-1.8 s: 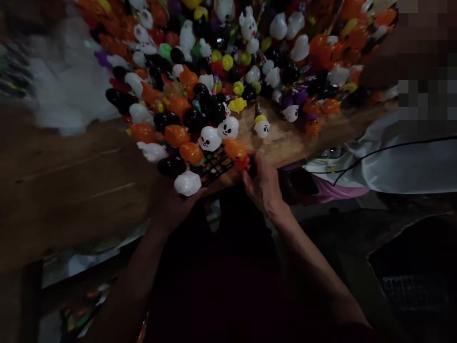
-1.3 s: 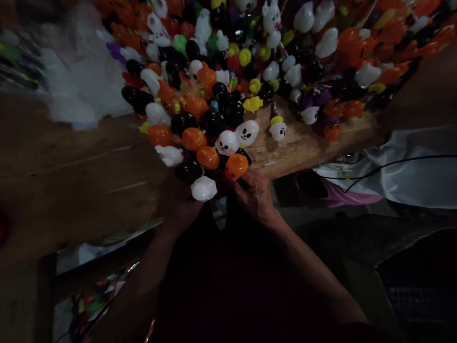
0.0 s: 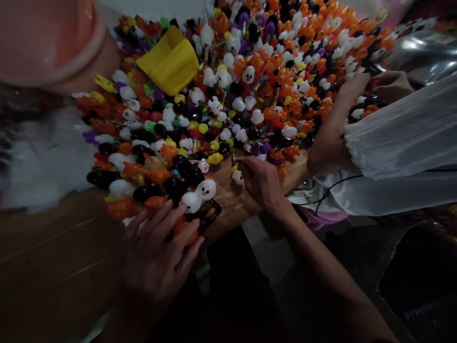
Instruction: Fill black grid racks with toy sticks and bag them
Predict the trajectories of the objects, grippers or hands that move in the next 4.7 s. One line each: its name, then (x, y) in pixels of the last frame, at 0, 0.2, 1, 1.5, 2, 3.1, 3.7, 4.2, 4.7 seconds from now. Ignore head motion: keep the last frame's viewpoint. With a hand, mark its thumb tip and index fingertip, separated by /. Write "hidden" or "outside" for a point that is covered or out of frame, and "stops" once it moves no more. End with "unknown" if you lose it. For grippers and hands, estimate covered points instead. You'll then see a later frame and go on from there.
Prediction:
small red-topped toy stick: hidden hidden (225, 138) (236, 200) (257, 190) hidden (216, 124) hidden hidden
white ghost toy stick with yellow collar: (238, 176) (238, 176) (238, 176) (238, 176) (238, 176) (223, 184) hidden hidden hidden
left hand: (195, 233)/(196, 222) (197, 234)/(199, 225) (197, 232)/(201, 223) (200, 255)/(209, 238) (257, 186)/(244, 170) (220, 194)/(228, 189) (222, 173)/(233, 171) (234, 176)/(242, 176) (231, 174)/(239, 172)
right hand: (240, 169)/(233, 170) (214, 139)/(210, 144) (238, 135)/(239, 135) (252, 203)/(249, 200) (266, 197)/(266, 198) (206, 151)/(204, 150) (215, 128)/(223, 137) (199, 110)/(195, 111) unknown

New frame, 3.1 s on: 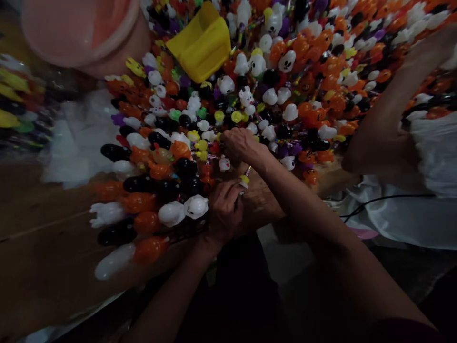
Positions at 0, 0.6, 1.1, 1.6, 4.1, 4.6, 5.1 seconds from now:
small red-topped toy stick: hidden (242, 117) hidden hidden hidden (253, 63) (289, 104)
white ghost toy stick with yellow collar: (243, 185) hidden hidden hidden hidden hidden (249, 195)
left hand: (238, 195)/(248, 190) (243, 173)/(256, 172) (255, 178)/(265, 178) (253, 176)/(262, 174) (248, 164)/(236, 149) (249, 165)/(239, 148) (249, 157)/(246, 150)
right hand: (226, 146)/(225, 144) (240, 122)/(248, 133) (224, 100)/(219, 101) unknown

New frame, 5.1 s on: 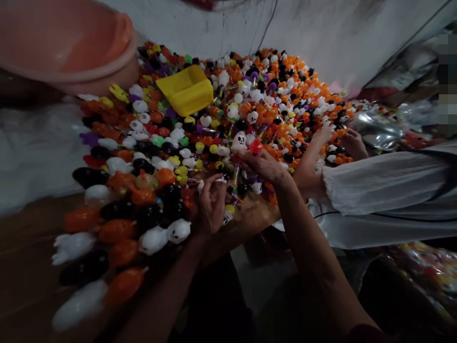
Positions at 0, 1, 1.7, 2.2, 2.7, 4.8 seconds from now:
small red-topped toy stick: (256, 148) (207, 165) (199, 159) (224, 252) (220, 253) (186, 274)
white ghost toy stick with yellow collar: (240, 142) hidden hidden (215, 224) (213, 227) (193, 249)
left hand: (227, 182)/(223, 176) (202, 183)/(199, 183) (212, 215)/(214, 207) (170, 288)/(168, 264) (189, 276)/(192, 257) (151, 278)/(148, 255)
right hand: (235, 152)/(246, 166) (214, 164)/(211, 163) (202, 156)/(201, 154) (214, 253)/(217, 248) (216, 253)/(209, 244) (194, 260)/(186, 256)

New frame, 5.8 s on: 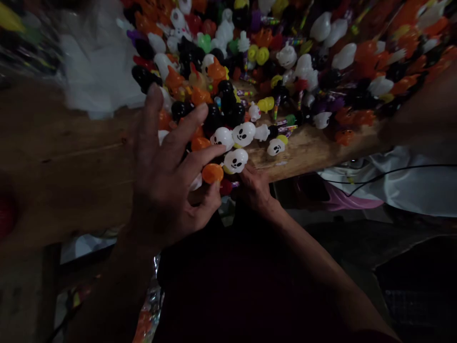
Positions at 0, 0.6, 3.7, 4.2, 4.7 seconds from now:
small red-topped toy stick: (226, 187) (224, 186) (297, 150) (297, 150) (306, 156)
white ghost toy stick with yellow collar: (236, 161) (220, 162) (235, 160) stops
white ghost toy stick with yellow collar: (276, 146) (276, 146) hidden (187, 93) (230, 152)
yellow-headed toy stick: hidden hidden hidden outside (303, 148)
right hand: (232, 177)/(227, 174) (231, 178)/(230, 176) (266, 108)/(260, 107) outside (332, 168)/(292, 134)

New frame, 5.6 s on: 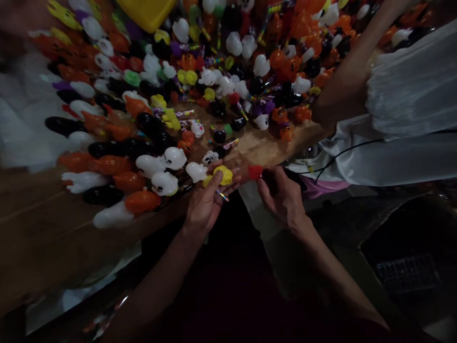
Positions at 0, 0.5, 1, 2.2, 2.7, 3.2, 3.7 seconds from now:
small red-topped toy stick: (255, 171) (240, 189) (244, 183) (228, 184) (185, 177) hidden hidden
white ghost toy stick with yellow collar: (197, 172) (198, 178) (212, 177) (161, 226) (166, 232) (188, 222) (204, 191)
yellow-headed toy stick: (223, 175) (226, 179) (234, 173) (223, 169) (199, 169) (201, 166) hidden
left hand: (226, 170)/(223, 162) (236, 175)/(228, 160) (243, 177)/(235, 164) (190, 225)/(187, 204) (183, 234)/(186, 218) (201, 231)/(210, 215) (232, 218)/(242, 201)
right hand: (256, 178)/(254, 169) (242, 195)/(239, 188) (240, 188)/(235, 186) (228, 194)/(230, 188) (188, 179)/(190, 183) (186, 180)/(191, 184) unknown

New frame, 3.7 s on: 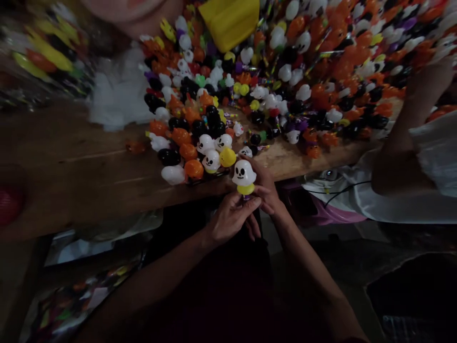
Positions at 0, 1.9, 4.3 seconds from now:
white ghost toy stick with yellow collar: (243, 175) hidden (236, 132)
clear plastic bag: hidden (99, 72) outside
left hand: (267, 199)/(269, 193) (103, 77)/(108, 72) outside/(104, 13)

